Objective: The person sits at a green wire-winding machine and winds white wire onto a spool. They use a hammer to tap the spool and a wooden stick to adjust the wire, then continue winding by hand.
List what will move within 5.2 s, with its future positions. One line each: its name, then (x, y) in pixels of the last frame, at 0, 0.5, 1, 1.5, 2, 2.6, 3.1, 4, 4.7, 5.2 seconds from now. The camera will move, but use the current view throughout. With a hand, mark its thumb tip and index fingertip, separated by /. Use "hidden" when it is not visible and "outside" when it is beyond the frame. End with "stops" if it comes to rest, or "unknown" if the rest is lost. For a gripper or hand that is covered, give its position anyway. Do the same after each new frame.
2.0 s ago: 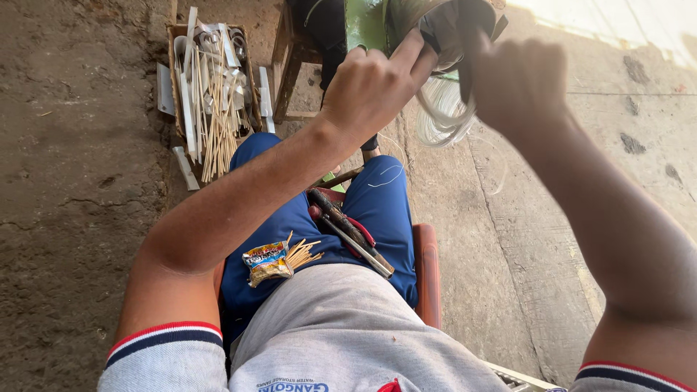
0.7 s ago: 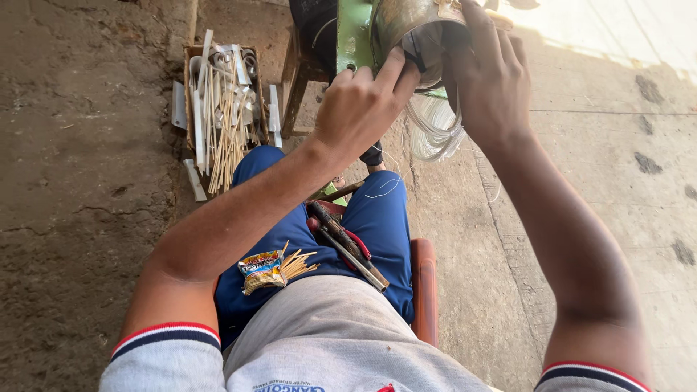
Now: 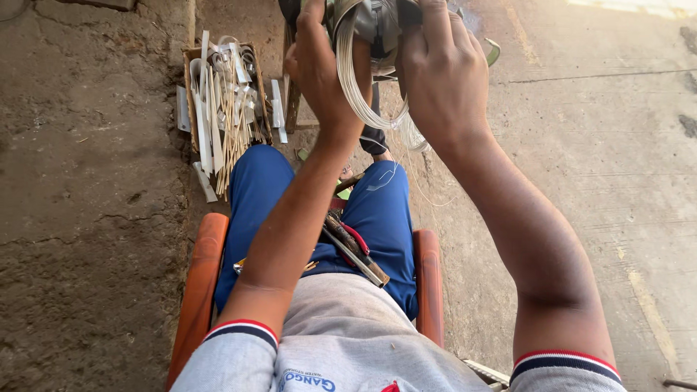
cylindrical metal motor stator (spool): (377, 20) (381, 22) (390, 26) (392, 28) (394, 30) (404, 21) (395, 28) stops
white wire coil: (368, 76) (369, 72) (388, 83) (389, 88) (399, 92) (405, 72) (399, 84) (390, 75) (398, 74) (390, 62)
left hand: (362, 32)/outside (368, 25)/outside (351, 65)/(363, 48) (348, 66)/(357, 53) (355, 74)/(362, 53) (364, 43)/(363, 40) (361, 67)/(366, 51) (354, 63)/(357, 50) (359, 63)/(364, 48) (385, 84)/(384, 69)
right hand: (419, 38)/(423, 35) (419, 42)/(424, 46) (416, 43)/(424, 44) (420, 48)/(421, 33) (428, 75)/(428, 34) (442, 58)/(437, 48) (415, 67)/(426, 41) (415, 77)/(410, 61) (428, 69)/(417, 51) (400, 95)/(411, 85)

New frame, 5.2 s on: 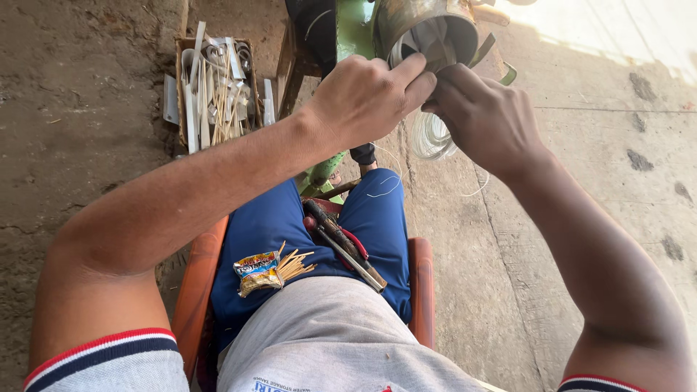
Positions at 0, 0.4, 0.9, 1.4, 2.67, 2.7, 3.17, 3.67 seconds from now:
white wire coil: (419, 71) (420, 72) (423, 73) (413, 73) (411, 70) (412, 71) (410, 68) (433, 76)
left hand: (412, 91)/(413, 77) (396, 83)/(410, 65) (397, 56)/(396, 47) (376, 68)/(388, 55) (383, 56)/(385, 43) (384, 61)/(385, 47) (392, 73)/(382, 58) unknown
right hand: (425, 104)/(437, 95) (434, 109)/(439, 81) (456, 65)/(458, 56) (443, 78)/(434, 66) (433, 78)/(431, 58) (427, 86)/(431, 63) (415, 84)/(435, 71) (453, 143)/(487, 92)

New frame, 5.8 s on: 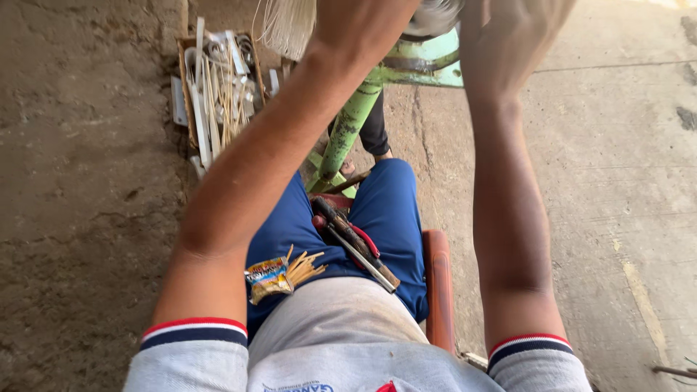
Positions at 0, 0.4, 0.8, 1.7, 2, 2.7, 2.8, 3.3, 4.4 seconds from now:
cylindrical metal motor stator (spool): hidden (421, 31) (449, 24) (440, 24) (441, 34) (430, 36) (430, 38) (433, 31) (440, 14)
white wire coil: hidden (413, 57) (441, 61) (427, 83) (421, 91) (416, 54) (425, 51) (431, 69) (431, 69)
long wooden stick: (348, 183) (348, 183) (348, 183) (348, 183) (348, 183) (348, 183) (349, 180) (349, 170) (493, 195)

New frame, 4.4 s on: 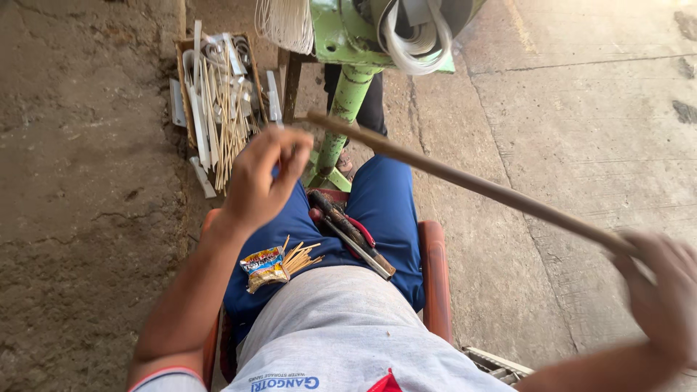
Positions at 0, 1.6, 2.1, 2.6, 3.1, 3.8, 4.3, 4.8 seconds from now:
cylindrical metal motor stator (spool): (420, 15) (397, 31) (387, 31) (401, 29) (412, 24) (401, 35) (400, 35) (408, 26)
white wire coil: (416, 46) (416, 46) (416, 46) (415, 60) (429, 52) (423, 59) stops
long wooden stick: (490, 189) hidden (545, 187) (564, 157) (550, 94) (552, 24) (541, 81) (550, 88)
left hand: (307, 150)/(308, 143) (379, 4)/(388, 6) (353, 7)/outside (389, 88)/(388, 60) (415, 87)/(408, 72) (405, 88)/(406, 67) (402, 89)/(403, 68) (410, 94)/(401, 71)

